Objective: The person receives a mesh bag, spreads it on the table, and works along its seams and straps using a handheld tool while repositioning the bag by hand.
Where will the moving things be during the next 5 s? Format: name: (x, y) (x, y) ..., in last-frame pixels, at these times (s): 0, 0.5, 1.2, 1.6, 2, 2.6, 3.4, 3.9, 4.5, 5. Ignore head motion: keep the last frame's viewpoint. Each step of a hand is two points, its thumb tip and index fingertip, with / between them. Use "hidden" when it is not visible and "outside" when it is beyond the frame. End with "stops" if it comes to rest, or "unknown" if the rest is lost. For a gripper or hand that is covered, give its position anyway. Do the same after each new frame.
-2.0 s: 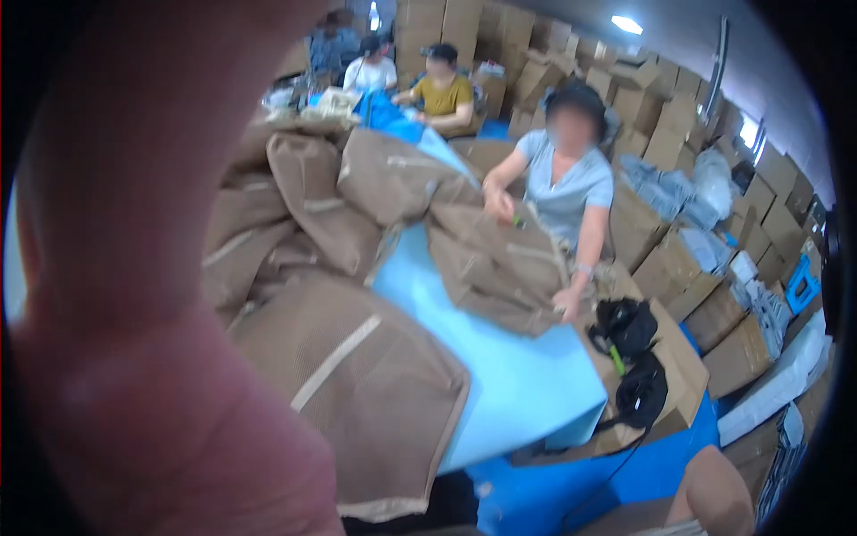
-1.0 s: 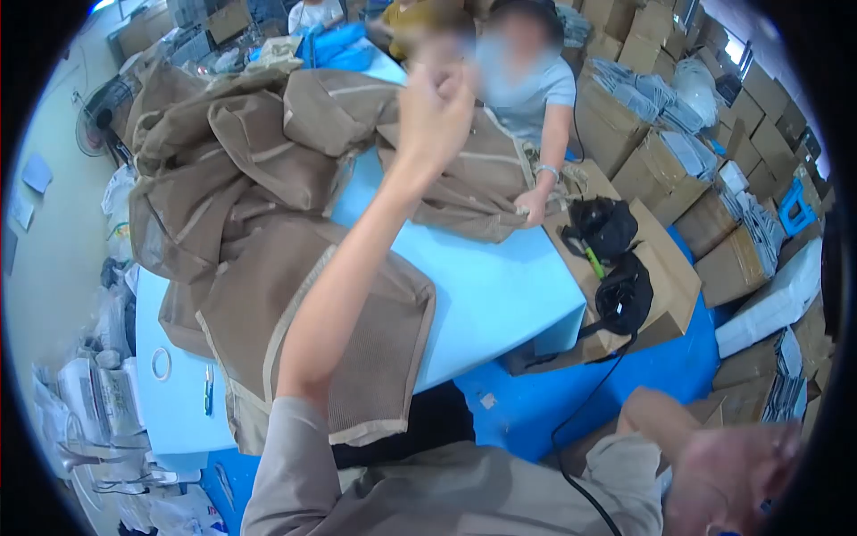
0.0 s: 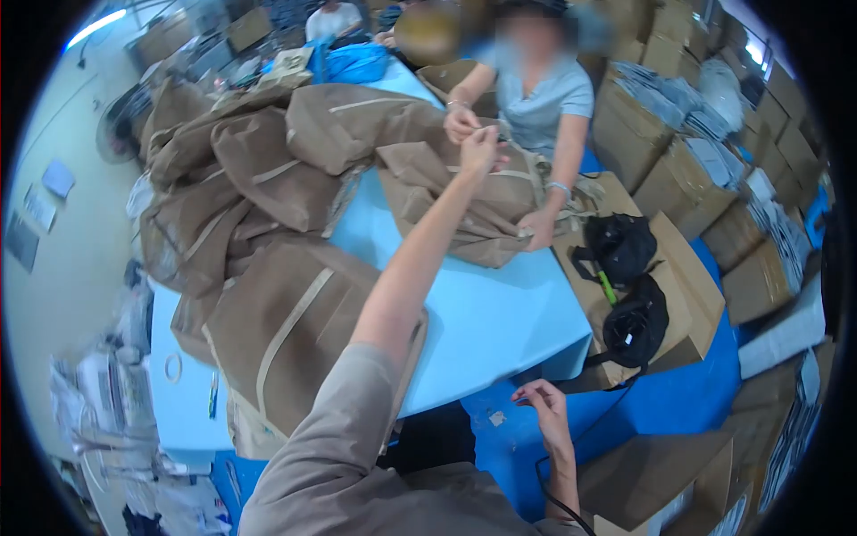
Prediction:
green pen-shaped tool: (485, 131) (490, 198) (214, 393) (254, 375) (284, 400) (266, 377) (298, 372) (297, 382) (300, 358) (299, 353)
brown mesh bag with beige pocket: (305, 342) (305, 342) (305, 342) (314, 353) (339, 331) (352, 333) (372, 336) (369, 331) (402, 308) (402, 308)
left hand: (492, 129)/(495, 129) (487, 225)/(486, 207) (199, 388)/(195, 382) (233, 380)/(226, 369) (276, 403)/(268, 396) (253, 384)/(248, 380) (289, 393)/(289, 383) (293, 392)/(292, 387) (288, 386)/(290, 381) (289, 385)/(292, 376)
right hand: (526, 389)/(520, 394) (539, 371)/(530, 379) (415, 394)/(414, 369) (395, 358)/(401, 334) (417, 261)/(421, 245) (575, 366)/(573, 366) (424, 456)/(427, 465) (403, 393)/(427, 365) (415, 384)/(453, 359) (416, 384)/(453, 357)

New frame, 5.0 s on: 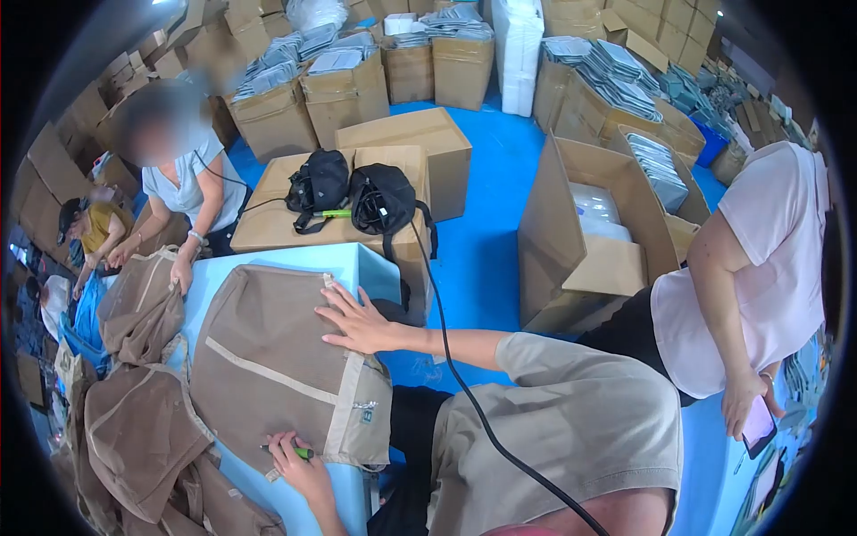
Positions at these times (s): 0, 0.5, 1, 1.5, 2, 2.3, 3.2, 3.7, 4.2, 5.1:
green pen-shaped tool: (293, 450) (295, 454) (273, 447) (268, 445) (292, 254) (374, 327) (321, 427) (319, 427) (319, 426) (306, 470)
brown mesh bag with beige pocket: (284, 364) (284, 364) (284, 364) (284, 364) (284, 364) (284, 364) (284, 364) (284, 364) (300, 343) (293, 326)
left hand: (300, 446)/(293, 438) (301, 446)/(294, 441) (277, 439)/(270, 433) (277, 441)/(268, 432) (267, 242)/(280, 230) (365, 317)/(372, 299) (294, 435)/(304, 418) (297, 433)/(304, 419) (297, 430)/(305, 418) (294, 470)/(300, 462)
right hand: (326, 341)/(319, 309) (329, 338)/(323, 308) (331, 343)/(323, 315) (335, 342)/(324, 315) (341, 309)/(334, 286) (342, 309)/(333, 287) (343, 304)/(333, 284) (343, 304)/(332, 285) (343, 302)/(331, 285) (303, 347)/(282, 330)

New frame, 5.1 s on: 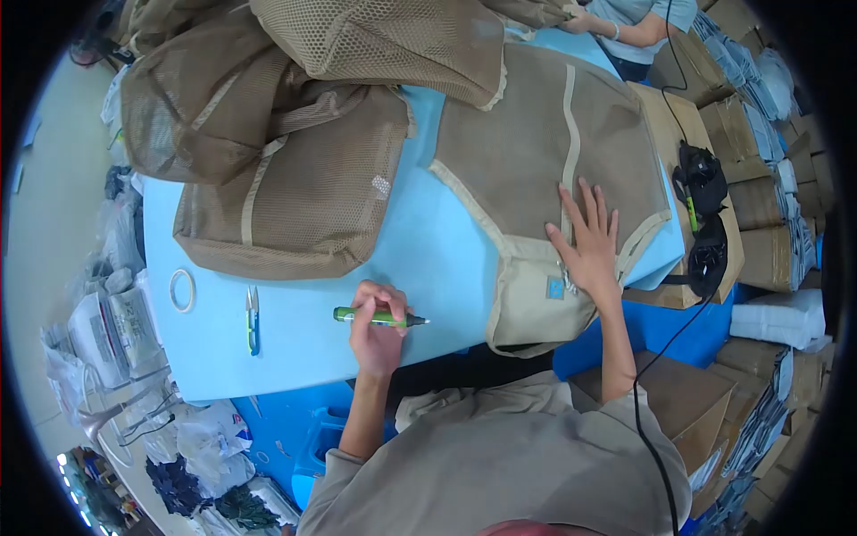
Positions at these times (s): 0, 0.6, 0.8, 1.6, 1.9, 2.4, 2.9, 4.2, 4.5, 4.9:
green pen-shaped tool: (379, 316) (393, 324) (394, 326) (394, 327) (402, 324) (488, 281) (474, 282) (485, 277) stops
brown mesh bag with beige pocket: (556, 188) (564, 196) (563, 195) (577, 207) (574, 206) (580, 212) (585, 214) (579, 215) stops
left hand: (368, 298)/(386, 300) (390, 300)/(399, 302) (390, 298)/(399, 300) (389, 301)/(401, 302) (401, 297)/(413, 298) (507, 259)/(506, 273) (500, 258)/(496, 273) (508, 255)/(498, 274) stops
right hand: (550, 231)/(563, 190) (527, 292)/(530, 269) (504, 304)/(512, 276) (505, 337)/(507, 312) (503, 332)/(508, 305) (514, 343)/(508, 332) (534, 322)/(528, 308) (516, 316)/(516, 292) stops

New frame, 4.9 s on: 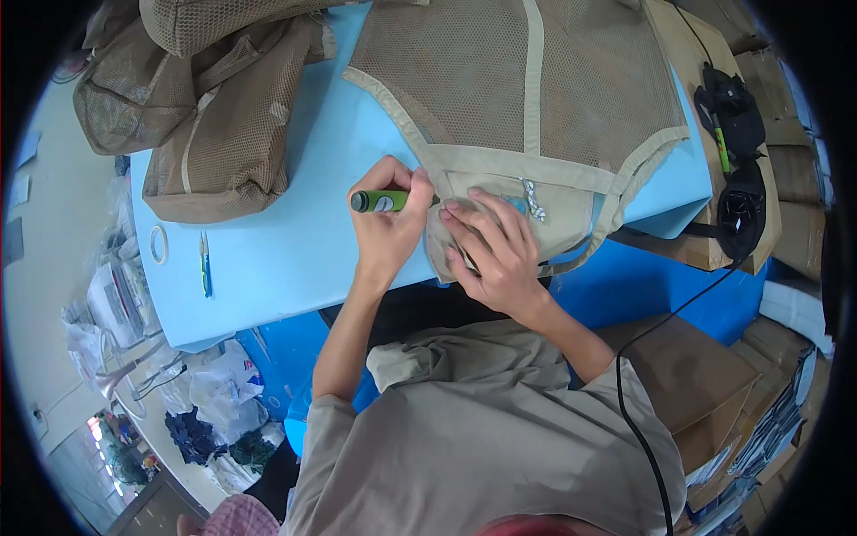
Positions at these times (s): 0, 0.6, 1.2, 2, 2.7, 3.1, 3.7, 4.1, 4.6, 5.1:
green pen-shaped tool: (392, 201) (400, 200) (397, 200) (384, 178) outside outside outside outside outside outside
brown mesh bag with beige pocket: (529, 110) (529, 111) (529, 112) (534, 80) stops
left hand: (429, 170)/(416, 195) (430, 171)/(417, 196) (430, 171)/(418, 195) (420, 139)/(412, 168) outside outside outside outside outside outside
right hand: (455, 249)/(448, 218) (454, 247)/(449, 218) (453, 247)/(448, 216) (455, 248)/(453, 216) (454, 251)/(444, 213) (450, 246)/(442, 208) (455, 243)/(446, 202) (449, 248)/(446, 203) (443, 279)/(448, 271) (592, 237)/(606, 227)

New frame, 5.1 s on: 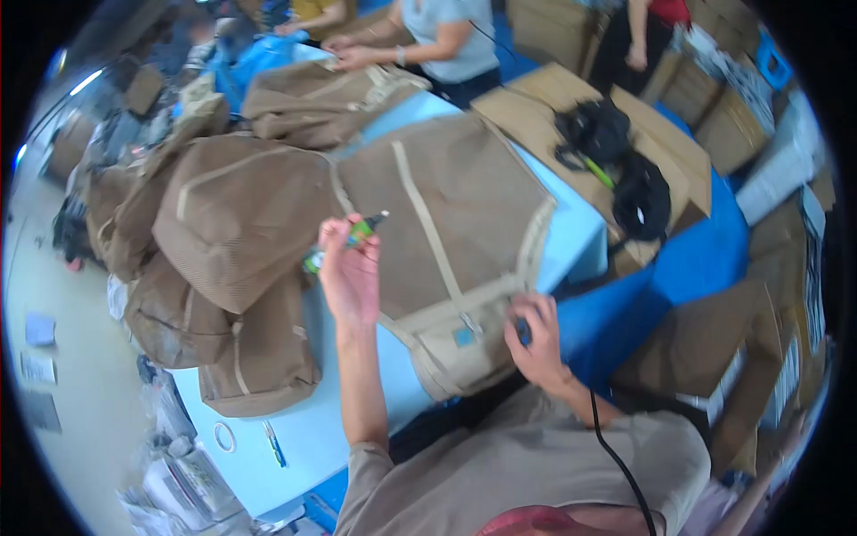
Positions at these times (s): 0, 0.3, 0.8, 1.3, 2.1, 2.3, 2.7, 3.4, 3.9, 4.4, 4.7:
green pen-shaped tool: (345, 240) (418, 300) (397, 306) (351, 328) (454, 354) (456, 356) stops
brown mesh bag with beige pocket: (439, 241) (439, 241) (439, 248) (407, 277) (412, 296) stops
left hand: (338, 229)/(338, 227) (396, 276)/(412, 279) (383, 277)/(405, 286) (343, 299)/(362, 307) (469, 325)/(465, 338) stops
right hand: (510, 325)/(513, 315) (541, 320)/(543, 313) (517, 328)/(521, 322) (492, 318)/(502, 309) (477, 346)/(486, 316) stops

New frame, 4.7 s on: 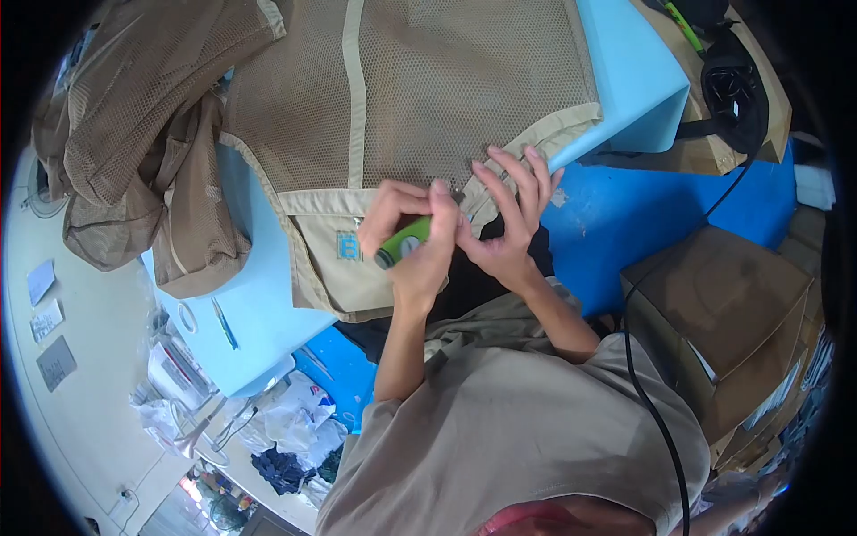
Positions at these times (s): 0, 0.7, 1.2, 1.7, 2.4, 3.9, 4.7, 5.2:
green pen-shaped tool: (411, 239) (415, 235) (419, 238) (397, 241) (279, 235) (320, 304) (302, 277) (285, 285)
brown mesh bag with beige pocket: (371, 130) (370, 133) (370, 134) (364, 120) (333, 151) (354, 199) (310, 225) (373, 184)
left hand: (451, 188)/(441, 210) (448, 187)/(437, 206) (445, 185)/(436, 207) (415, 196)/(407, 222) (282, 240)/(280, 220) (343, 288)/(329, 273) (319, 264)/(310, 259) (302, 262)/(292, 257)

